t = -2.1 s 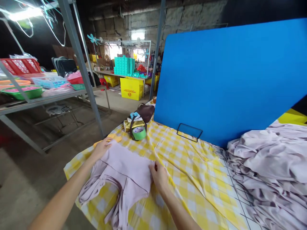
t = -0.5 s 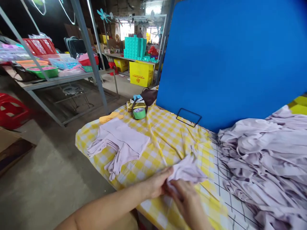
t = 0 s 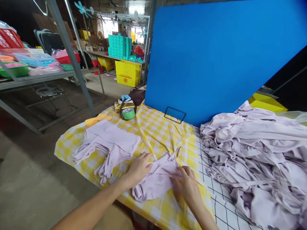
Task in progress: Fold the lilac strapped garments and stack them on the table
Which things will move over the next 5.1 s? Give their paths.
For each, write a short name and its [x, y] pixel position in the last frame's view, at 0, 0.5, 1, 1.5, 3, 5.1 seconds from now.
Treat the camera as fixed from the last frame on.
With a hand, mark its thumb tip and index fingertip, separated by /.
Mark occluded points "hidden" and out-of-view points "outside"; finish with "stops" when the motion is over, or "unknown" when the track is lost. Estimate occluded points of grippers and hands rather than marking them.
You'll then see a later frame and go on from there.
lilac strapped garment: [158, 178] [171, 180] [168, 178] [165, 178] [171, 200] hidden
left hand: [151, 165]/[155, 157] [163, 207]/[163, 195] [155, 182]/[152, 185] [160, 157]/[155, 161] [177, 186]/[180, 182] outside
right hand: [176, 173]/[175, 170] [194, 169]/[192, 169] [189, 186]/[181, 184] [201, 166]/[198, 164] [196, 174]/[181, 172] unknown

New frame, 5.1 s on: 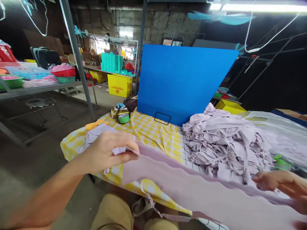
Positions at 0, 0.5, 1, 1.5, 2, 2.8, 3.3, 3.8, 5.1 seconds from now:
lilac strapped garment: [197, 190] [174, 184] [162, 166] [160, 165] [160, 161] [161, 160] [161, 158] stops
left hand: [136, 154]/[136, 155] [129, 165]/[127, 169] [143, 147]/[144, 148] [144, 144]/[147, 144] [148, 195]/[153, 195] [151, 196]/[148, 205] [153, 185]/[152, 194] [151, 188]/[149, 195] [155, 192]/[151, 200]

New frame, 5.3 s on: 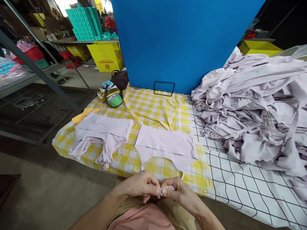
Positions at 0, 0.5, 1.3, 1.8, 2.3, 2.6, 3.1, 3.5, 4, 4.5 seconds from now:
left hand: [162, 194]/[159, 200] [161, 189]/[157, 197] [162, 193]/[159, 200] [159, 189]/[157, 200] [162, 188]/[161, 199] [163, 194]/[162, 202] [163, 194]/[160, 200] [164, 189]/[161, 197] [159, 179]/[156, 192] [158, 177]/[159, 188]
right hand: [160, 190]/[161, 198] [162, 186]/[164, 195] [164, 189]/[167, 196] [166, 190]/[170, 196] [165, 191]/[170, 195] [166, 196]/[170, 200] [161, 192]/[163, 198] [165, 187]/[167, 195] [164, 177]/[166, 186] [164, 179]/[167, 188]

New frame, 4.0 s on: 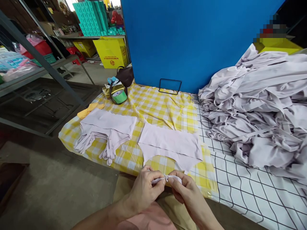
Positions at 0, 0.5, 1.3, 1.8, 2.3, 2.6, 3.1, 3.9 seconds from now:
left hand: [163, 178]/[159, 190] [161, 176]/[162, 187] [164, 187]/[161, 190] [167, 183]/[166, 186] [168, 183]/[166, 188] [166, 181]/[166, 187] [164, 180]/[166, 185] [166, 182]/[164, 186]
right hand: [168, 176]/[170, 186] [167, 178]/[170, 188] [165, 187]/[164, 195] [166, 186]/[168, 194] [165, 186]/[169, 193] [168, 179]/[170, 188] [169, 181]/[174, 188] [167, 181]/[170, 188]

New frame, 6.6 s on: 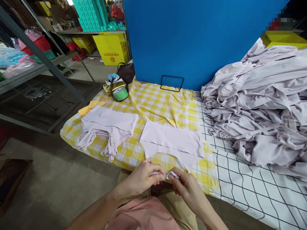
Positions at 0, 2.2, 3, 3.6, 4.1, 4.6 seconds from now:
left hand: [163, 177]/[166, 180] [181, 182]/[192, 178] [203, 171]/[198, 174] [194, 173]/[198, 175] [196, 171]/[191, 175] [191, 166]/[187, 170]

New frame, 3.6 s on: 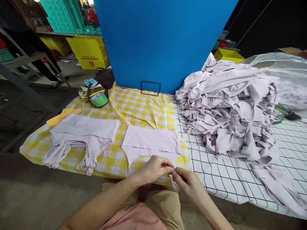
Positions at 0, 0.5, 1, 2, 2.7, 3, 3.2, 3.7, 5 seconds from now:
left hand: [172, 170]/[176, 171] [172, 167]/[170, 172] [169, 164]/[165, 168] [163, 147]/[164, 148] [163, 146]/[165, 147] [164, 145]/[164, 147] [164, 145]/[163, 146] [164, 147]/[163, 147] [128, 162]/[138, 159]
right hand: [171, 172]/[180, 184] [175, 175]/[180, 183] [171, 167]/[168, 166] [170, 148]/[168, 154] [173, 146]/[169, 150] [174, 145]/[168, 150] [172, 145]/[167, 149] [167, 147]/[169, 152] unknown

